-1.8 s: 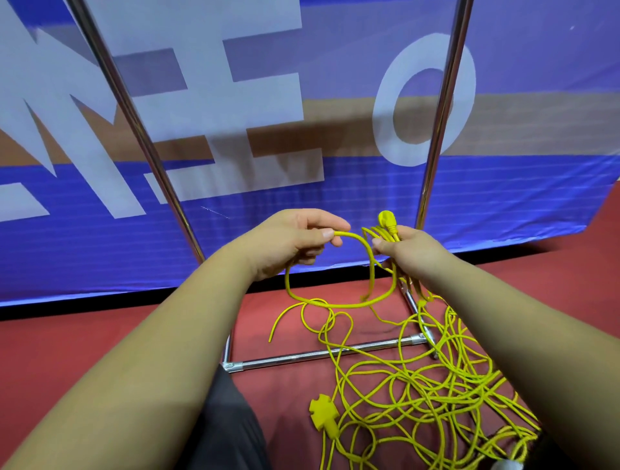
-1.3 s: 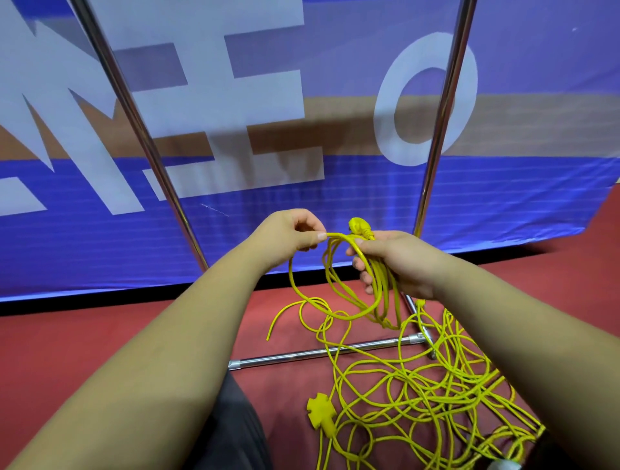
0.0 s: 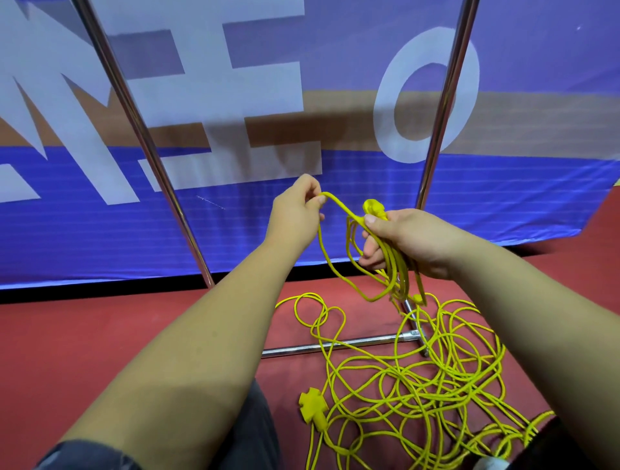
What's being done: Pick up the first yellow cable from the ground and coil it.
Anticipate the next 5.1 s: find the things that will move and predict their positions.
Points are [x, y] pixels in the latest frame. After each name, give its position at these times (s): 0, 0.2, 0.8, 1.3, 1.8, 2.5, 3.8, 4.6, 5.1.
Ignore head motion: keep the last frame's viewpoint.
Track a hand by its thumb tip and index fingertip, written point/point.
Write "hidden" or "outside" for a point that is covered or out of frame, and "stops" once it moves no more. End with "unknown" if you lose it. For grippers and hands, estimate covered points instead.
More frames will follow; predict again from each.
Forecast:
yellow power cable with plug: [395, 273] [409, 265] [413, 265] [412, 264] [408, 246] [430, 252] [401, 282] [393, 278] [388, 281]
left hand: [318, 196]/[318, 199] [340, 213]/[338, 210] [351, 202]/[346, 221] [361, 221]/[349, 230] [372, 314]/[383, 283] [334, 268]/[337, 270] [278, 240]/[311, 235] [284, 228]/[288, 233] [305, 218]/[324, 220]
right hand: [364, 216]/[363, 242] [371, 200]/[372, 219] [379, 186]/[376, 207] [381, 175]/[381, 194] [423, 158]/[420, 169] [436, 157]/[432, 169] [350, 239]/[370, 231] [355, 237]/[346, 219] [356, 244]/[350, 238]

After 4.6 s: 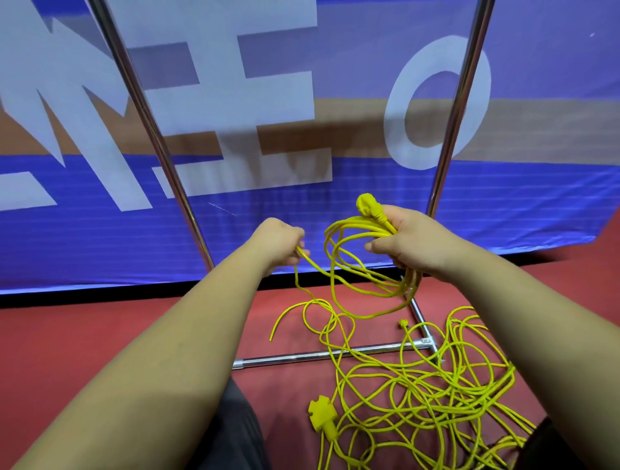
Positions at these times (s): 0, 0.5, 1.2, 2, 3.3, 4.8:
yellow power cable with plug: [407, 286] [402, 289] [401, 291] [395, 284] [408, 288] [476, 274]
left hand: [296, 234]/[300, 239] [317, 225]/[336, 227] [346, 249]/[345, 246] [346, 234]/[332, 238] [346, 239]/[331, 243] [363, 286]/[369, 290]
right hand: [368, 245]/[360, 227] [370, 252]/[363, 245] [369, 235]/[355, 223] [387, 232]/[374, 236] [368, 230]/[382, 232] [467, 187]/[484, 194]

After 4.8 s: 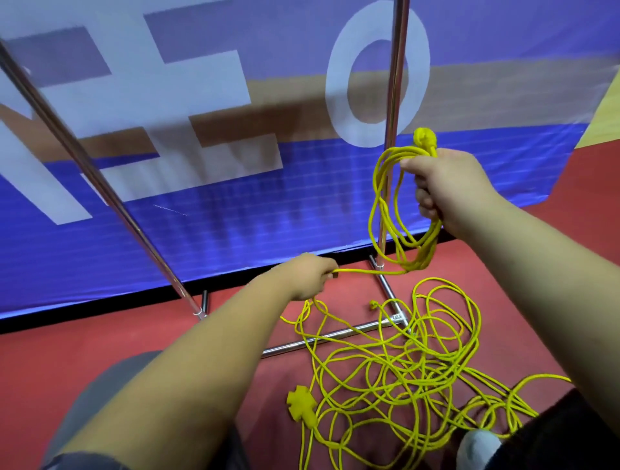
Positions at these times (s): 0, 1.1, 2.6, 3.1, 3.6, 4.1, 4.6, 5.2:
yellow power cable with plug: [424, 250] [340, 261] [389, 302] [374, 284] [395, 281] [372, 270] [348, 282] [358, 272]
left hand: [321, 274]/[328, 277] [273, 200]/[282, 196] [219, 183]/[233, 176] [252, 206]/[262, 194] [238, 220]/[256, 218] [288, 235]/[299, 231] [287, 233]/[300, 218] [294, 233]/[294, 235]
right hand: [404, 162]/[421, 168] [297, 201]/[295, 206] [319, 253]/[323, 258] [322, 239]/[325, 243] [365, 224]/[367, 226] [335, 218]/[346, 221] [309, 225]/[310, 237] [316, 207]/[322, 229]

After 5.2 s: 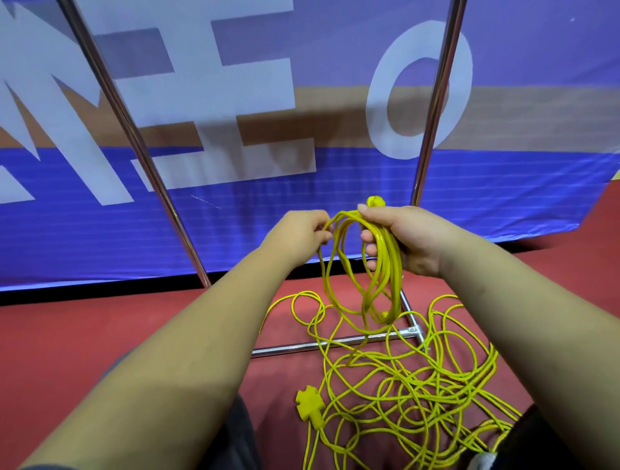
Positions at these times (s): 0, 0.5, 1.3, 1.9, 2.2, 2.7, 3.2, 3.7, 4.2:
yellow power cable with plug: [387, 276] [387, 274] [400, 282] [408, 284] [416, 280] [420, 281] [418, 285] [423, 280] [420, 267]
left hand: [326, 233]/[326, 235] [349, 201]/[360, 192] [343, 225]/[344, 228] [353, 234]/[346, 221] [344, 259]/[341, 246] [363, 252]/[351, 240] [341, 239]/[346, 235] [363, 246]/[347, 248] [351, 353]/[364, 331]
right hand: [354, 208]/[358, 230] [350, 202]/[354, 224] [361, 213]/[353, 222] [360, 214]/[364, 216] [382, 204]/[394, 210] [381, 199]/[380, 214] [377, 199]/[365, 216] [387, 202]/[384, 211] [413, 170]/[406, 184]

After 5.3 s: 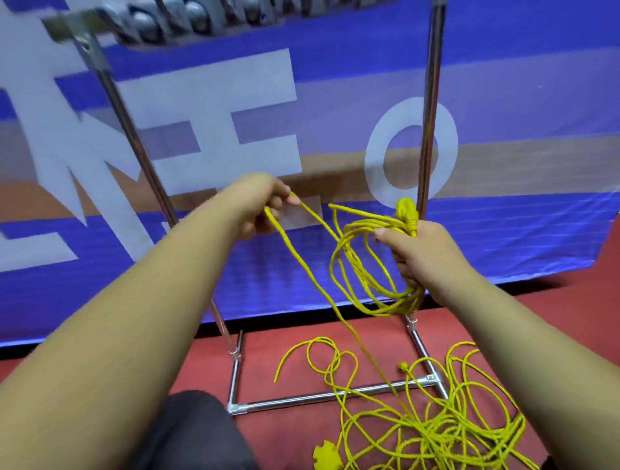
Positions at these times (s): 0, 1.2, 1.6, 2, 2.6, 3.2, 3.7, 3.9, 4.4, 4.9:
yellow power cable with plug: [405, 300] [375, 309] [387, 298] [395, 300] [415, 304] [424, 298] [400, 316] [385, 322] [371, 332] [382, 324]
left hand: [284, 195]/[296, 205] [339, 310]/[345, 303] [376, 319]/[353, 299] [377, 370]/[378, 359] [367, 439]/[380, 432] [357, 349]/[356, 362] [316, 266]/[327, 279] [316, 241]/[317, 251] [319, 254]/[321, 252] [328, 291]/[330, 295]
right hand: [377, 231]/[391, 246] [355, 236]/[354, 245] [372, 234]/[370, 241] [389, 228]/[387, 228] [409, 226]/[406, 229] [408, 220]/[417, 229] [374, 252]/[402, 262] [364, 260]/[388, 272] [343, 279]/[338, 290] [359, 270]/[359, 281]

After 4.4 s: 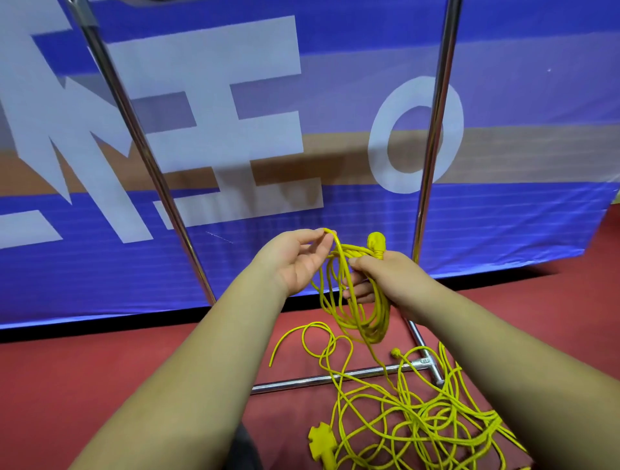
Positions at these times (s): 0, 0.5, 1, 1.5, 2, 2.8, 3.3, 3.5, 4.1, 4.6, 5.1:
yellow power cable with plug: [378, 315] [387, 308] [408, 286] [420, 278] [417, 274] [428, 270] [431, 277] [430, 276] [400, 324] [388, 338] [409, 330]
left hand: [325, 235]/[327, 233] [332, 275]/[334, 278] [403, 339]/[392, 320] [407, 337]/[406, 319] [407, 367]/[407, 349] [338, 284]/[341, 290] [320, 299]/[328, 304] [335, 321]/[344, 329] [324, 272]/[344, 264] [343, 273]/[343, 268] [311, 267]/[298, 275]
right hand: [349, 261]/[344, 273] [366, 252]/[366, 264] [401, 222]/[399, 229] [421, 210]/[416, 215] [421, 206]/[421, 210] [419, 205]/[414, 214] [430, 195]/[437, 205] [437, 198]/[442, 206] [362, 277]/[363, 281] [347, 285]/[350, 290] [370, 294]/[379, 297]

